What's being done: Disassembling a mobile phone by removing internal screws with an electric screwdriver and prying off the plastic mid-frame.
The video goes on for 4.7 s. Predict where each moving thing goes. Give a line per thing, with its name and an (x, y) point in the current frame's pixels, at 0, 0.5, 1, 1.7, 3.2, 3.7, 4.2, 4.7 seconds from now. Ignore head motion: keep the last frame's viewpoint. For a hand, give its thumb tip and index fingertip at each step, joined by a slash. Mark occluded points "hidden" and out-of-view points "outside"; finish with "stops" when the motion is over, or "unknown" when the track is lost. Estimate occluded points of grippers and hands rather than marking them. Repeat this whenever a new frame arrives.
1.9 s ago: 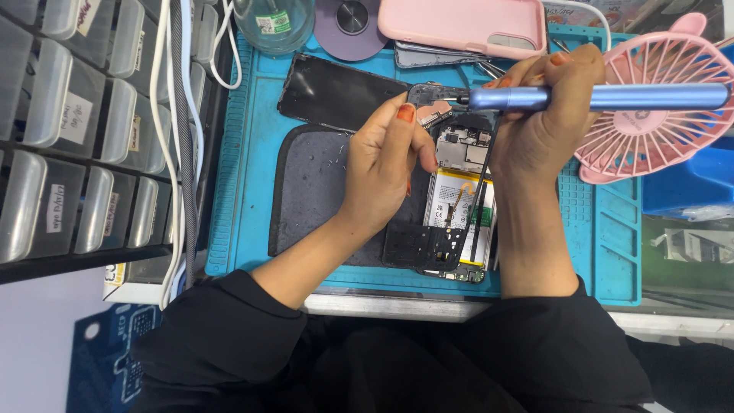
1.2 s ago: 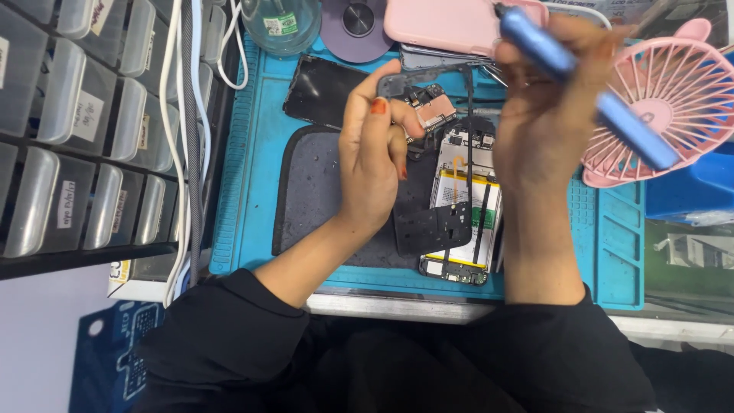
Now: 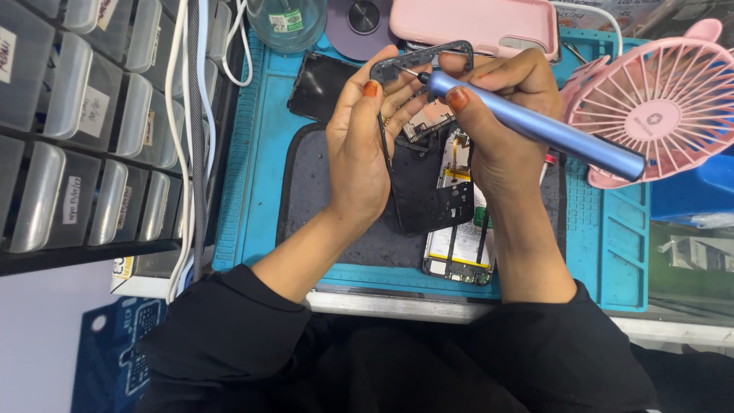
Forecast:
blue electric screwdriver: (533, 124) (537, 124) (532, 122) (526, 123) (635, 87) (643, 86) (647, 92) (648, 103)
black plastic mid-frame: (427, 140) (425, 140) (426, 141) (427, 141) (499, 146) (503, 142) (503, 144) (507, 153)
dark phone back cover: (335, 91) (335, 91) (335, 91) (335, 91) (373, 106) (368, 96) (367, 99) (323, 90)
motherboard with copper shield: (427, 118) (427, 118) (427, 118) (427, 118) (427, 118) (424, 106) (425, 90) (422, 84)
left hand: (373, 83)/(392, 53) (376, 83)/(393, 52) (377, 85)/(394, 54) (378, 84)/(395, 53) (389, 129)/(387, 67) (393, 125)/(395, 57) (366, 68)/(406, 45) (460, 242)/(487, 126)
right hand: (455, 90)/(485, 86) (458, 85)/(488, 81) (456, 83)/(485, 84) (445, 90)/(474, 90) (623, 66)/(610, 67) (633, 66)/(614, 68) (639, 71)/(622, 73) (645, 99)/(634, 83)

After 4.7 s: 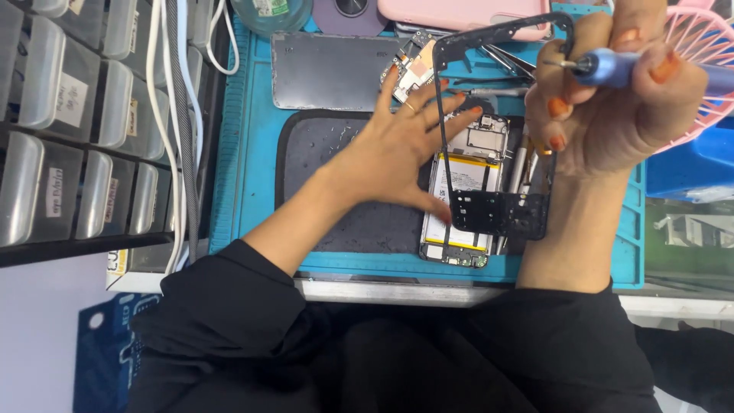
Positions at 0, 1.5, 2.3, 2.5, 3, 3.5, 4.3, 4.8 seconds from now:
blue electric screwdriver: (642, 72) (674, 60) (652, 53) (646, 55) (646, 53) (645, 54) (596, 75) (565, 122)
black plastic mid-frame: (500, 132) (519, 126) (508, 125) (507, 125) (507, 124) (506, 123) (458, 141) (428, 104)
motherboard with copper shield: (413, 67) (415, 79) (412, 161) stops
small black camera lens cover: (406, 128) (406, 128) (406, 128) (406, 128) (398, 106) (380, 124) stops
left hand: (456, 226)/(481, 107) (400, 104)/(406, 52) (354, 92)/(362, 90) (411, 136)/(388, 108) (383, 122)/(387, 113) (356, 103)/(366, 112) (402, 72)/(416, 56) (372, 46)/(381, 33)
right hand: (640, 69)/(628, 52) (705, 50)/(664, 46) (683, 42)/(639, 37) (665, 49)/(634, 42) (663, 47)/(626, 57) (661, 47)/(626, 48) (535, 60)/(542, 60) (511, 58)/(542, 46)

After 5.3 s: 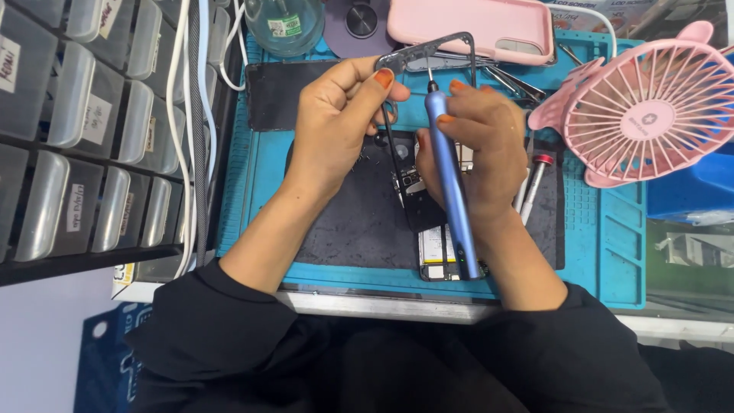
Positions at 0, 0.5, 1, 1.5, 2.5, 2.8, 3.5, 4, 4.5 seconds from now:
blue electric screwdriver: (452, 181) (450, 178) (457, 173) (462, 177) (477, 173) (498, 166) (545, 156) (586, 126) (587, 124)
black plastic mid-frame: (434, 135) (433, 138) (435, 140) (434, 140) (429, 138) (429, 139) (424, 147) (393, 166) (394, 166)
left hand: (387, 74)/(397, 81) (384, 76)/(395, 97) (386, 79)/(400, 84) (385, 77)/(396, 98) (383, 75)/(392, 97) (382, 76)/(391, 96) (381, 74)/(385, 100) (380, 78)/(386, 94) (378, 77)/(385, 94)
right hand: (425, 126)/(448, 124) (422, 123)/(445, 125) (434, 117)/(454, 116) (435, 120)/(462, 122) (444, 119)/(472, 111) (461, 114)/(491, 99) (491, 107)/(509, 92) (525, 104)/(530, 105) (523, 99)/(525, 105)

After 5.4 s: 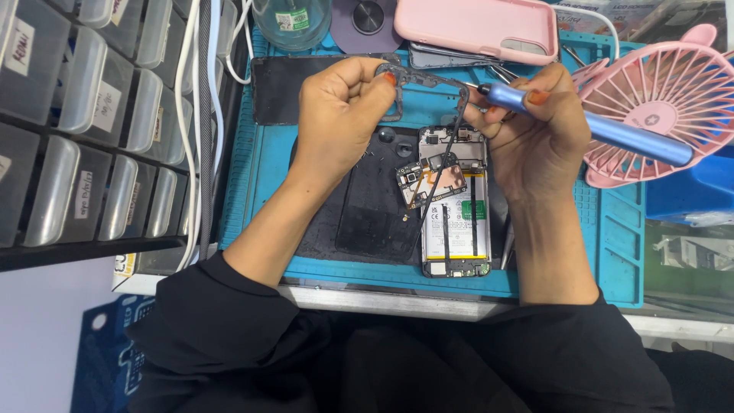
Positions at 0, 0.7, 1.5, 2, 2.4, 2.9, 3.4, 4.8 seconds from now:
blue electric screwdriver: (589, 124) (588, 124) (588, 123) (588, 124) (585, 123) (578, 123) (586, 94) (594, 108)
black plastic mid-frame: (400, 162) (400, 161) (401, 161) (403, 161) (405, 163) (399, 163) (426, 163) (444, 213)
left hand: (389, 78)/(395, 91) (390, 79)/(394, 92) (392, 78)/(397, 90) (391, 80)/(396, 96) (394, 82)/(396, 96) (397, 74)/(396, 98) (381, 67)/(405, 106) (397, 138)/(443, 126)
right hand: (528, 99)/(531, 104) (526, 101)/(533, 104) (524, 99)/(531, 104) (527, 100)/(531, 105) (525, 97)/(529, 108) (523, 98)/(524, 104) (551, 67)/(511, 76) (563, 89)/(538, 113)

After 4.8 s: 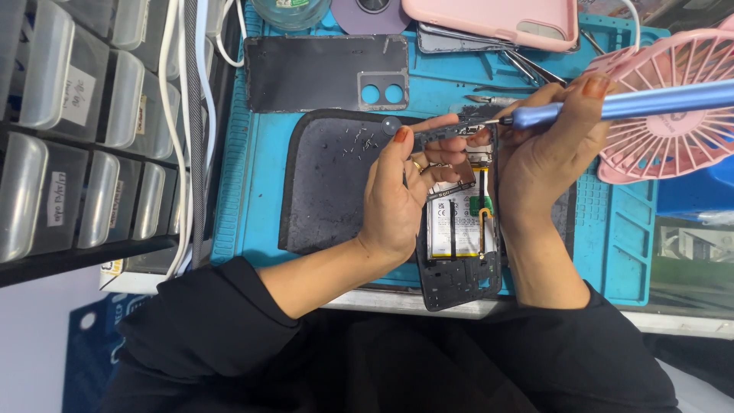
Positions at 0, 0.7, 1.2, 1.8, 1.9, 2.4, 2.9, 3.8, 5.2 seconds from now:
right hand: (593, 83)/(560, 108) (588, 85)/(565, 103) (580, 83)/(556, 106) (579, 84)/(555, 106) (584, 85)/(559, 107) (595, 89)/(562, 117) (587, 86)/(565, 103) (583, 86)/(565, 107) (571, 86)/(551, 107)

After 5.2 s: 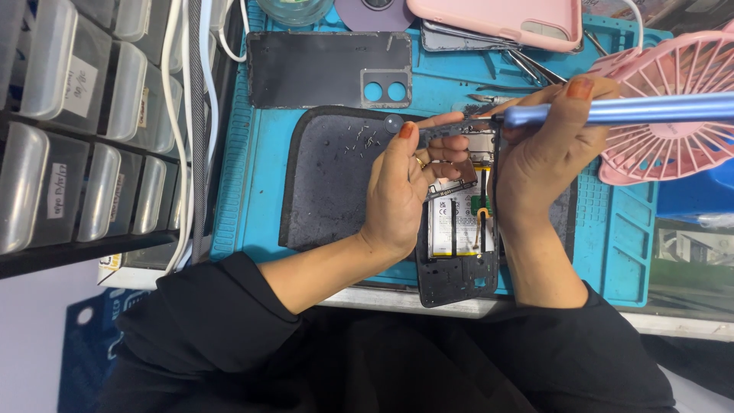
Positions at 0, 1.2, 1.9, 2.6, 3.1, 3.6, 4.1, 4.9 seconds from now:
right hand: (578, 85)/(556, 106) (586, 85)/(572, 104) (586, 86)/(571, 105) (584, 86)/(568, 107) (595, 89)/(562, 108) (593, 90)/(567, 115) (583, 85)/(569, 104) (584, 86)/(568, 107)

